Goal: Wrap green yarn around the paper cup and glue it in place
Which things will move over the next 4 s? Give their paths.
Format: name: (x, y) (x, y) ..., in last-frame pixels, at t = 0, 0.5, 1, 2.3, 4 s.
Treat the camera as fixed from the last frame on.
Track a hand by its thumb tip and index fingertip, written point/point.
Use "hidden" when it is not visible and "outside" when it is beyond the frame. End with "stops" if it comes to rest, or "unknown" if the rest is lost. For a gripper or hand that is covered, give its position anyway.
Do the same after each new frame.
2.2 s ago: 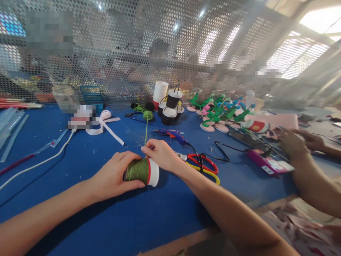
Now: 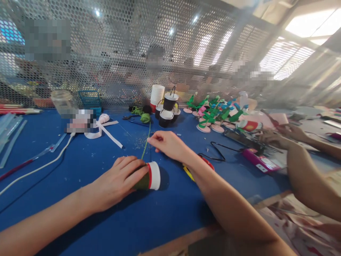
yarn-wrapped paper cup: (147, 176) (146, 172) (145, 167) stops
blue hot glue gun: (171, 136) (171, 135) (169, 128) (177, 150) (182, 164)
left hand: (135, 180)/(149, 171) (134, 174)/(146, 170) (130, 171)/(145, 167) (135, 173)/(145, 167) (135, 171)/(145, 163)
right hand: (147, 139)/(151, 145) (169, 140)/(177, 142) (170, 141)/(171, 136) (169, 160)/(180, 172) (175, 172)/(175, 174)

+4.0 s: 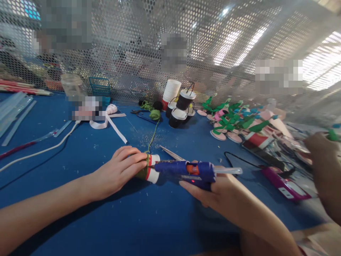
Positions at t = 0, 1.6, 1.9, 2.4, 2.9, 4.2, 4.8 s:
blue hot glue gun: (191, 172) (190, 163) (186, 158) (186, 158) (190, 163) (192, 166) (184, 143)
left hand: (137, 170)/(148, 164) (136, 175)/(148, 171) (137, 176)/(147, 174) (137, 178)/(147, 176) (135, 175)/(148, 171) (136, 175)/(149, 170) (137, 179)/(149, 174)
right hand: (182, 181)/(181, 182) (182, 175)/(184, 179) (178, 170)/(187, 181) (178, 171)/(201, 188) (184, 178)/(187, 185) (184, 179)/(197, 192) (178, 157)/(183, 158)

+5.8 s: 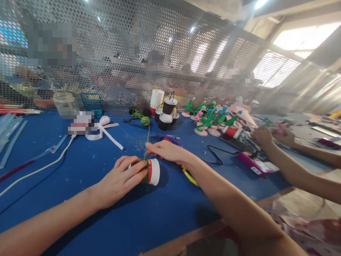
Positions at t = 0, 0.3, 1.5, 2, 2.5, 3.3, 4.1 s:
left hand: (137, 176)/(147, 172) (136, 175)/(147, 170) (137, 178)/(147, 172) (142, 181)/(147, 172) stops
right hand: (146, 145)/(147, 156) (148, 147)/(151, 152) (145, 146)/(150, 152) (145, 154)/(149, 160) (145, 155)/(150, 161) stops

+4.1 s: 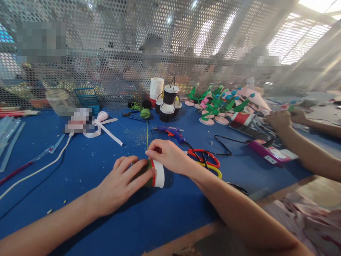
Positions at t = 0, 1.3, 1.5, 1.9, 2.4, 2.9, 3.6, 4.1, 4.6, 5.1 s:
yarn-wrapped paper cup: (151, 174) (148, 174) (148, 175) (146, 170) stops
blue hot glue gun: (173, 132) (173, 132) (171, 131) (172, 119) (175, 127) (180, 148) (180, 153) (180, 154) (179, 152) (178, 148)
left hand: (140, 178)/(152, 172) (137, 180)/(149, 167) (138, 179)/(149, 168) (134, 173)/(146, 164) (128, 168)/(144, 162) (129, 167)/(144, 160) (128, 167)/(143, 160) (130, 167)/(143, 160) (132, 169)/(145, 161) (135, 172)/(144, 164)
right hand: (146, 152)/(149, 157) (174, 122)/(176, 126) (168, 135)/(180, 139) (173, 131)/(176, 129) (174, 145)/(171, 143) (174, 163)/(183, 167) (175, 166)/(181, 168) (176, 165)/(180, 168) (179, 163)/(178, 166) (173, 160)/(187, 167)

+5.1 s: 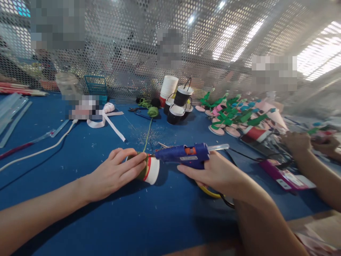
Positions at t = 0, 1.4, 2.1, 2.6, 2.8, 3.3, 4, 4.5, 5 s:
blue hot glue gun: (187, 155) (189, 162) (184, 154) (179, 139) (178, 130) (173, 134) (180, 138) stops
green yarn strand: (148, 137) (148, 137) (148, 137) (148, 137) (148, 137) (148, 137) (150, 138) (155, 139) (151, 138)
left hand: (134, 171)/(145, 164) (130, 167)/(145, 161) (132, 171)/(146, 167) (132, 171)/(145, 166) (131, 171)/(144, 166) (132, 174)/(143, 167) (133, 175)/(147, 168) (134, 173)/(148, 168) (139, 178)/(146, 168)
right hand: (177, 166)/(192, 176) (183, 172)/(182, 179) (177, 167)/(191, 176) (172, 153)/(180, 157) (174, 139)/(177, 140) (174, 134)/(178, 143) (144, 147)/(148, 152) (150, 143)/(155, 150) (147, 149)/(152, 155)

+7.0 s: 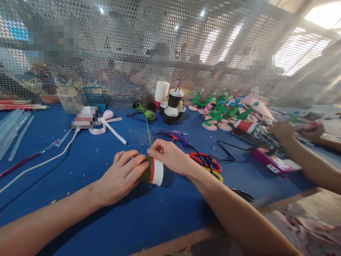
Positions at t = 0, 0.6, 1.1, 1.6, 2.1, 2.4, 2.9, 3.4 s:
yarn-wrapped paper cup: (149, 171) (155, 177) (151, 177) (148, 175) (145, 165) stops
blue hot glue gun: (177, 136) (177, 136) (177, 136) (174, 134) (176, 120) (175, 133) (182, 146) (181, 152)
left hand: (141, 173)/(148, 165) (142, 179)/(155, 168) (143, 176)/(153, 168) (139, 178)/(151, 166) (131, 165)/(147, 161) (132, 166)/(146, 160) (128, 164)/(144, 159) (131, 164)/(146, 158)
right hand: (147, 151)/(153, 154) (143, 157)/(148, 159) (144, 151)/(147, 158) (172, 138)/(184, 139) (175, 134)/(176, 128) (170, 148)/(170, 145) (174, 159)/(186, 168) (174, 164)/(194, 174)

